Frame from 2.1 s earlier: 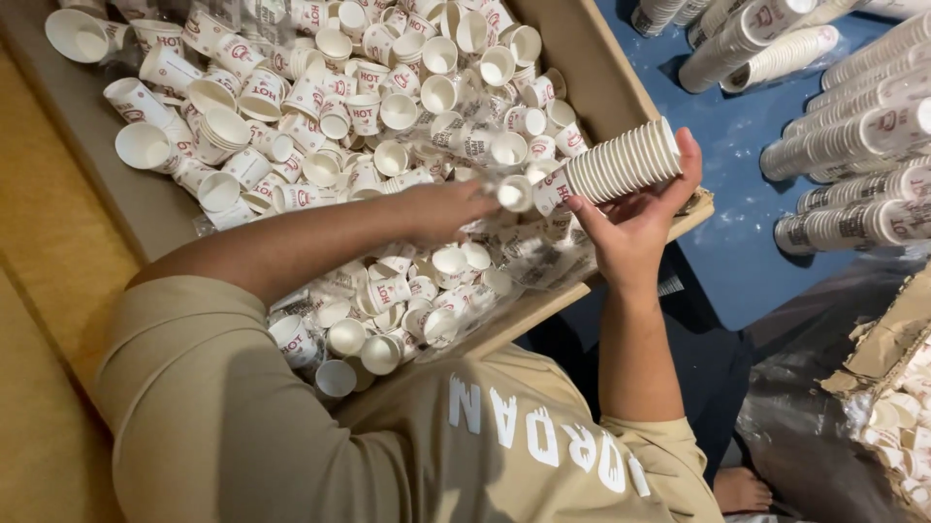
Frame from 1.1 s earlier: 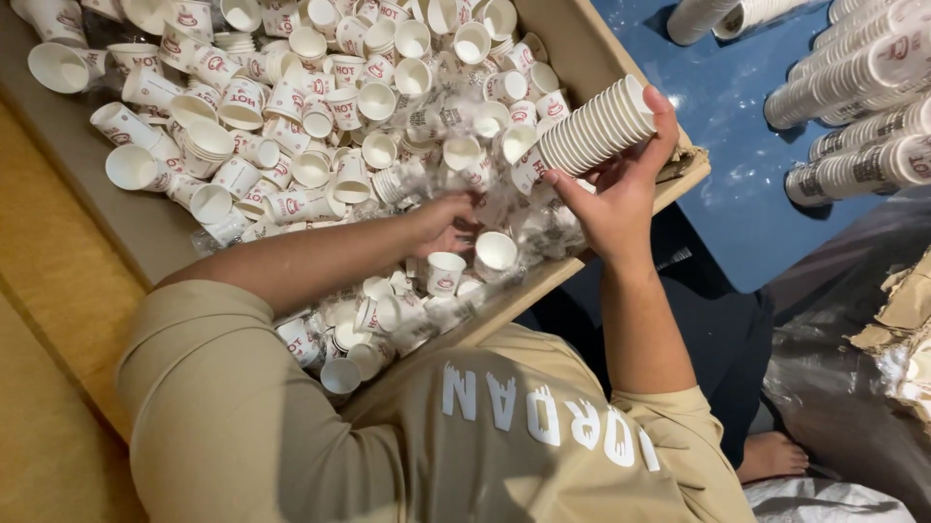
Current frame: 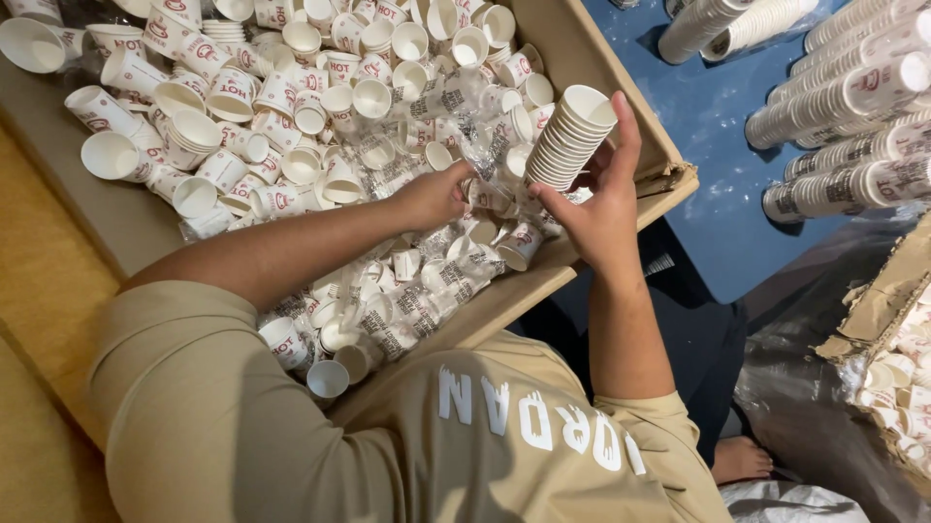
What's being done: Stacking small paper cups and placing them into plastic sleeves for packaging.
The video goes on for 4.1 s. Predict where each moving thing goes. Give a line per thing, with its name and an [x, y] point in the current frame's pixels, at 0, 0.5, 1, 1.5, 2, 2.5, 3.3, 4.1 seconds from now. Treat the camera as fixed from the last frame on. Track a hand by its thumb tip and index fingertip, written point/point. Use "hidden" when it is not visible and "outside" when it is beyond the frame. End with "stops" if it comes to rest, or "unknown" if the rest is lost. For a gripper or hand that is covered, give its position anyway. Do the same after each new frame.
stack of nested paper cups: [567, 142] [566, 143] [525, 181] [561, 148] [578, 155] [508, 207] [520, 196] [526, 186]
small white paper cup: hidden [452, 172] [519, 143] hidden hidden hidden hidden hidden
small white paper cup: hidden hidden hidden hidden [456, 183] [473, 127] [511, 153] hidden
left hand: [462, 210]/[474, 180] [439, 189]/[433, 170] [504, 166]/[499, 161] [459, 208]/[476, 171] [462, 193]/[453, 161] [474, 131]/[463, 88] [508, 162]/[511, 147] [445, 245]/[434, 238]
right hand: [528, 189]/[620, 103] [528, 188]/[621, 104] [516, 236]/[557, 119] [521, 208]/[610, 114] [528, 210]/[630, 118] [496, 253]/[513, 151] [502, 258]/[545, 140] [502, 256]/[544, 136]

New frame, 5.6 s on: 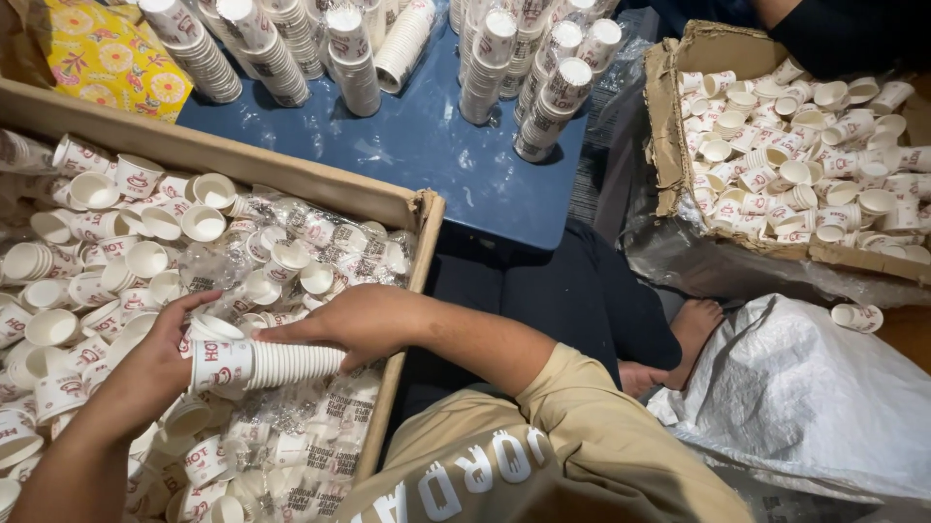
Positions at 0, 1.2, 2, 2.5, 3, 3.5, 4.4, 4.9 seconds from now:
stack of nested paper cups: [291, 362] [293, 339] [284, 305] [279, 304] [281, 303] [288, 332] [286, 318] [283, 304]
small white paper cup: hidden hidden hidden hidden [323, 372] [222, 294] [247, 302] hidden
left hand: [236, 359]/[216, 295] [200, 329]/[185, 326] [271, 340]/[271, 337] [332, 389]/[319, 371] [328, 373]/[327, 357] [205, 307]/[194, 301] [226, 314]/[228, 293] [311, 418]/[321, 372]
right hand: [350, 370]/[255, 333] [342, 373]/[255, 307] [332, 359]/[260, 272] [329, 355]/[263, 267] [327, 353]/[266, 265] [345, 362]/[251, 303] [338, 362]/[255, 289] [329, 358]/[267, 269]

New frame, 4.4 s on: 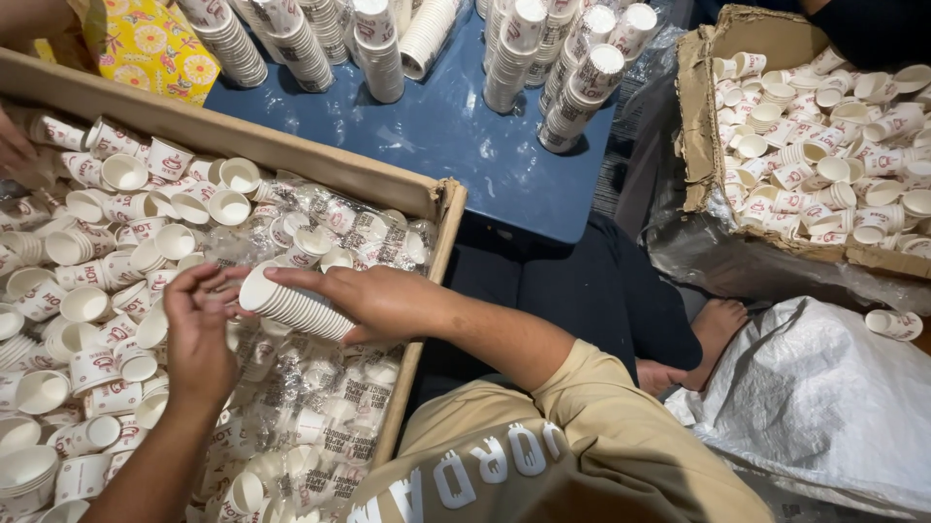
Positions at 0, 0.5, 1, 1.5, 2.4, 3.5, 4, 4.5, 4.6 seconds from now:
stack of nested paper cups: [298, 305] [296, 291] [295, 294] [291, 297] [297, 298] [309, 320] [345, 200] [360, 190] [361, 190]
clear printed plastic sleeve: hidden hidden hidden hidden hidden hidden [252, 252] [265, 248] [283, 262]
small white paper cup: hidden hidden hidden hidden [352, 357] [275, 304] hidden hidden hidden
left hand: [239, 299]/[241, 278] [318, 405]/[330, 360] [321, 384]/[303, 363] [344, 377]/[334, 361] [344, 374]/[344, 357] [290, 330]/[283, 302] [259, 290]/[234, 267] [256, 282]/[250, 262] [272, 284]/[262, 264]
right hand: [349, 351]/[269, 275] [340, 347]/[281, 255] [342, 348]/[275, 256] [343, 348]/[273, 255] [345, 344]/[282, 255] [362, 350]/[282, 266] [339, 259]/[399, 143] [347, 247]/[422, 140] [347, 241]/[431, 139]

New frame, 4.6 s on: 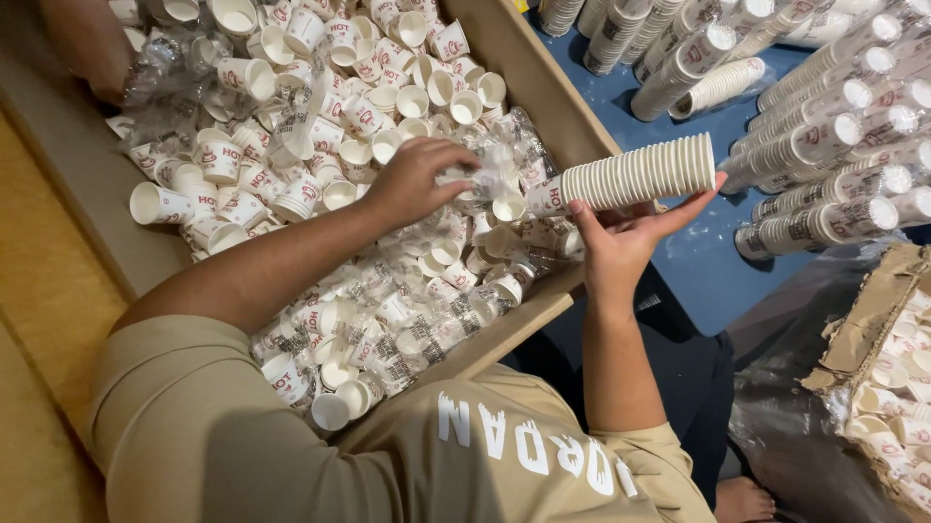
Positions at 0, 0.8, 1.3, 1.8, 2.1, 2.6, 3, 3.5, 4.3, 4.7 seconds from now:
stack of nested paper cups: [623, 176] [613, 176] [601, 185] [611, 176] [598, 180] [585, 182] [581, 186] [569, 198] [537, 207] [520, 214]
clear printed plastic sleeve: [487, 177] [498, 202] [491, 225] [496, 239] [490, 236] [500, 240] [496, 239] [493, 244] [488, 260] [482, 272]
left hand: [468, 186]/[474, 166] [490, 226]/[495, 181] [496, 250]/[507, 198] [494, 263]/[519, 197] [494, 251]/[502, 196] [504, 276]/[508, 205] [501, 252]/[499, 216] [506, 249]/[507, 215] [503, 255]/[510, 219] [504, 258]/[511, 211]
right hand: [574, 203]/[714, 183] [564, 209]/[703, 184] [562, 221]/[689, 177] [578, 205]/[690, 175] [566, 209]/[693, 168] [554, 218]/[673, 164] [544, 223]/[670, 178] [539, 238]/[659, 177] [522, 249]/[608, 177] [518, 251]/[578, 182]

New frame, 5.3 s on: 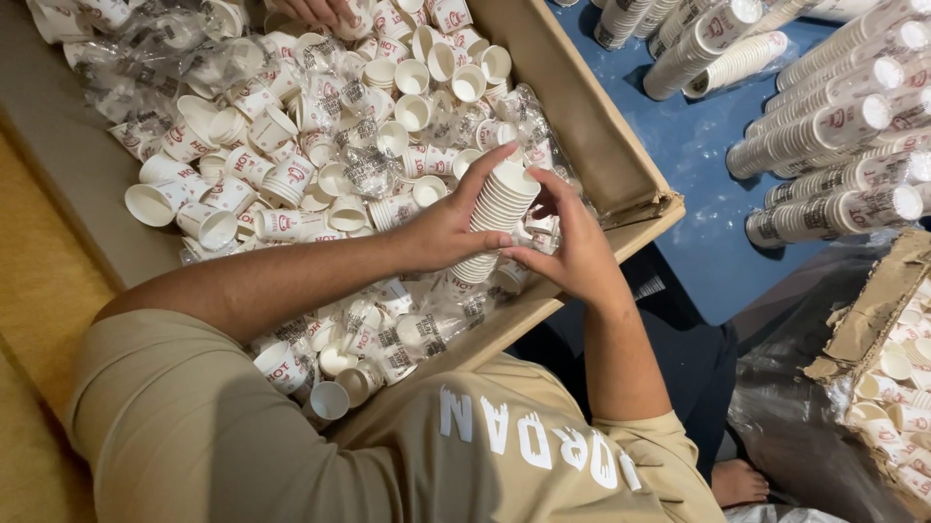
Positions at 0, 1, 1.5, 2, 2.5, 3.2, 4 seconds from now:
stack of nested paper cups: [495, 218] [498, 229] [525, 216] [526, 228] [513, 228] [508, 223] [507, 221]
clear printed plastic sleeve: [465, 288] [471, 289] [505, 263] [509, 261] [496, 265] [492, 262] [493, 248]
left hand: [512, 243]/[508, 143] [505, 259]/[531, 157] [505, 261]/[514, 217] [503, 255]/[510, 239] [498, 250]/[509, 233] [501, 249]/[517, 225] [496, 222]/[493, 194]
right hand: [503, 256]/[534, 170] [531, 232]/[544, 200] [534, 242]/[547, 220] [523, 264]/[536, 241] [520, 261]/[536, 241] [525, 245]/[529, 231] [526, 240]/[534, 225]

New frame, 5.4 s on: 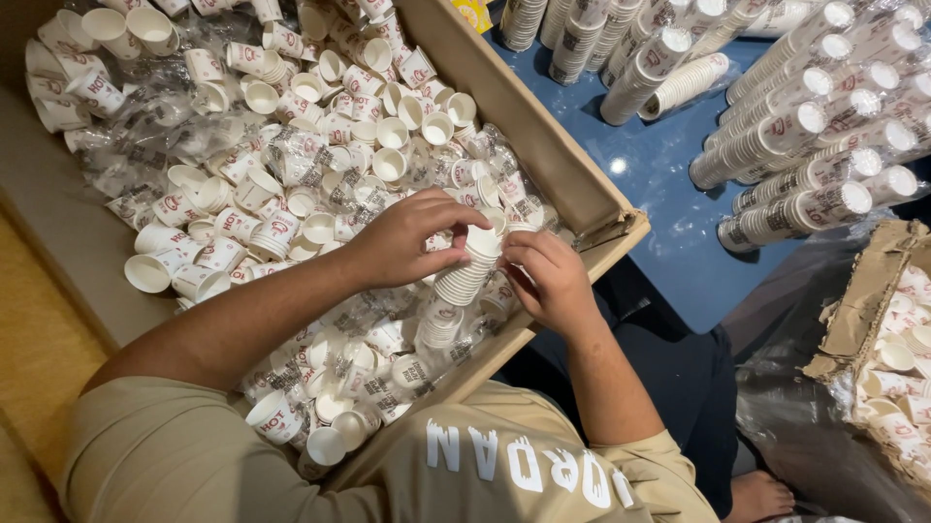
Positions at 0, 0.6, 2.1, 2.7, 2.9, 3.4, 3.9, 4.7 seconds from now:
stack of nested paper cups: [463, 276] [472, 243] [455, 301] [480, 287] [487, 277] [479, 288] [509, 241] [835, 314]
clear printed plastic sleeve: [455, 295] [472, 249] [451, 287] [483, 278] [490, 274] [481, 281] [509, 241] [835, 314]
left hand: [468, 260]/[483, 225] [447, 208]/[452, 184] [471, 330]/[483, 376] [474, 314]/[471, 265] [475, 300]/[476, 272] [470, 302]/[484, 244] [463, 314]/[478, 288] [764, 292]/[766, 258]
right hand: [506, 269]/[507, 254] [516, 252]/[524, 224] [468, 302]/[474, 284] [511, 261]/[517, 257] [515, 263]/[534, 247] [489, 275]/[509, 250] [568, 224]/[563, 204] [809, 329]/[889, 317]

